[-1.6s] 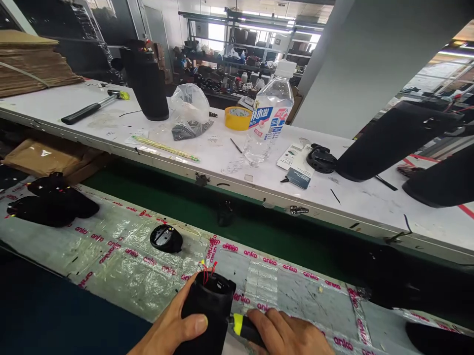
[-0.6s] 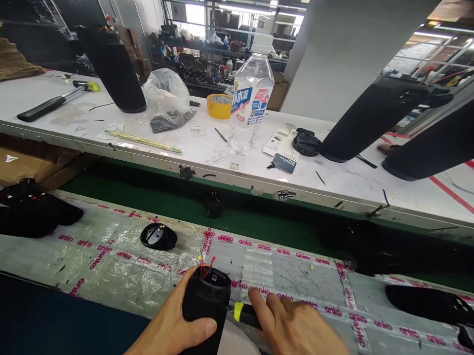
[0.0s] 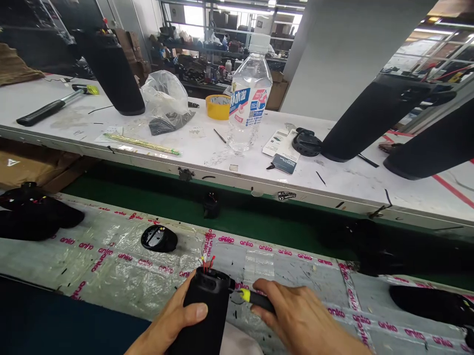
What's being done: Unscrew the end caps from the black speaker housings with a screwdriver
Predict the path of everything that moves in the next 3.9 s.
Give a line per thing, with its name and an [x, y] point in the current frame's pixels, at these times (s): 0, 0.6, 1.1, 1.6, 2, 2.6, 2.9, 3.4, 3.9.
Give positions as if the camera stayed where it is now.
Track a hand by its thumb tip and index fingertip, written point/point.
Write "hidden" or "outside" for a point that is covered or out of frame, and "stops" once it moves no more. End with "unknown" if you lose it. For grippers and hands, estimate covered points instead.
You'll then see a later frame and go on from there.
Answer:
black speaker housing with wires: [204, 312] [207, 312] [209, 318] [215, 308] [227, 293] [205, 308] [206, 310] [208, 314] [212, 313]
black and yellow utility knife: [256, 300] [250, 307] [252, 310] [267, 288] [254, 276] [248, 312] [245, 310] [247, 318] [249, 316]
left hand: [202, 303]/[212, 267] [210, 308]/[220, 265] [220, 315]/[226, 269] [221, 297]/[225, 261] [212, 281]/[214, 255] [213, 300]/[210, 262] [216, 309]/[206, 262] [219, 314]/[207, 266] [219, 312]/[211, 267]
right hand: [255, 307]/[256, 291] [245, 313]/[252, 306] [256, 320]/[261, 317] [259, 302]/[256, 286] [253, 301]/[237, 269] [245, 324]/[243, 309] [249, 321]/[247, 306] [272, 321]/[257, 316] [258, 323]/[253, 315]

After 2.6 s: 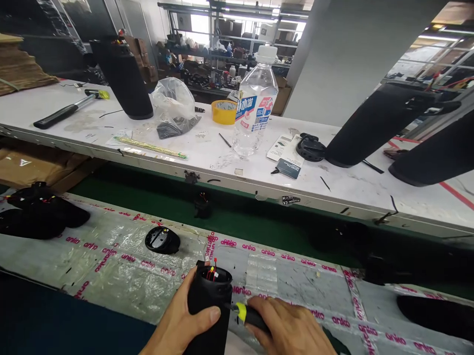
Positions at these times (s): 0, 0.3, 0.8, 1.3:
left hand: [218, 303]/[214, 265] [220, 312]/[210, 265] [222, 318]/[211, 269] [223, 315]/[214, 270]
right hand: [248, 329]/[247, 313] [252, 327]/[251, 310] [275, 327]/[260, 321] [262, 329]/[256, 320]

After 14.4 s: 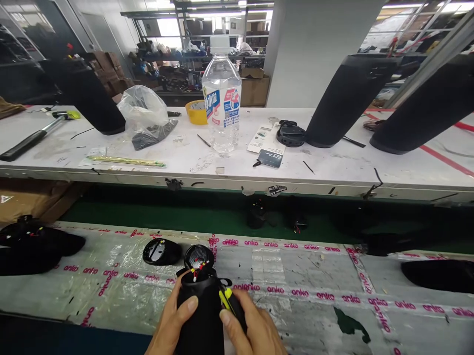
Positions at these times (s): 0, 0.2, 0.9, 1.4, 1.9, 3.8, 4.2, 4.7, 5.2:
black speaker housing with wires: [200, 316] [202, 318] [213, 325] [215, 327] [213, 308] [231, 296] [229, 299] [232, 289] [250, 299]
black and yellow utility knife: [231, 305] [234, 312] [253, 311] [255, 312] [279, 289] [275, 294] [275, 299] [280, 296] [286, 293]
left hand: [194, 290]/[197, 272] [196, 291]/[200, 276] [225, 316]/[215, 272] [226, 315]/[215, 274] [218, 282]/[207, 261] [228, 293]/[234, 256] [235, 306]/[224, 257] [236, 302]/[222, 254] [257, 333]/[245, 266]
right hand: [231, 312]/[230, 290] [233, 318]/[227, 299] [275, 311]/[258, 308] [286, 317]/[268, 316] [270, 286]/[266, 279] [274, 298]/[269, 289] [281, 303]/[273, 294] unknown

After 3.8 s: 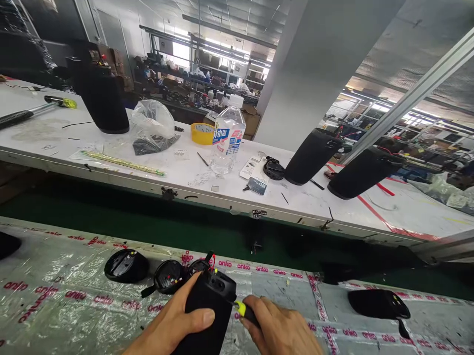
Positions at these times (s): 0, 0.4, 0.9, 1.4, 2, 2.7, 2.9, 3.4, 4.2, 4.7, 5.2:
black speaker housing with wires: [207, 314] [204, 318] [207, 308] [223, 321] [194, 320] [182, 325] [180, 323] [178, 319] [181, 333] [186, 335] [213, 307]
black and yellow utility knife: [248, 314] [246, 320] [252, 317] [258, 314] [231, 280] [212, 328] [213, 327] [202, 328] [210, 330] [219, 329] [269, 281]
left hand: [207, 308]/[213, 273] [212, 322]/[203, 273] [209, 322]/[202, 270] outside/[221, 285] [193, 304]/[202, 280] [195, 307]/[176, 278] [195, 304]/[174, 277] [190, 304]/[168, 280] [192, 312]/[180, 281] [198, 322]/[191, 283] [222, 318]/[213, 269]

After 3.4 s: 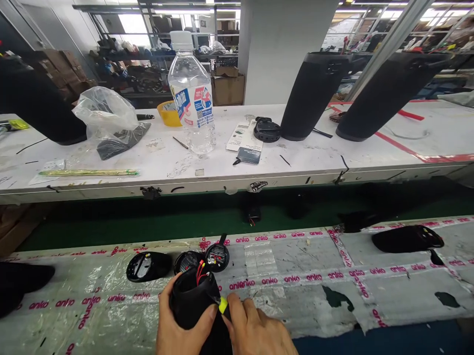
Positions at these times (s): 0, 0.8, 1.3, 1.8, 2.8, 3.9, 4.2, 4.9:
black speaker housing with wires: [199, 311] [204, 324] [208, 326] [233, 288] hidden [228, 299] [224, 313] [229, 319]
black and yellow utility knife: [227, 310] [235, 311] [242, 309] [285, 251] [269, 219] hidden hidden [271, 317]
round black end cap with wires: [252, 210] [252, 210] [252, 210] [252, 210] [252, 209] [236, 266] stops
left hand: [207, 295]/[182, 276] [207, 305]/[194, 274] [215, 314]/[205, 274] [244, 298]/[226, 253] unknown
right hand: [235, 313]/[230, 299] [244, 317]/[236, 303] [267, 313]/[246, 298] [275, 253]/[274, 245] [256, 201]/[257, 205] unknown

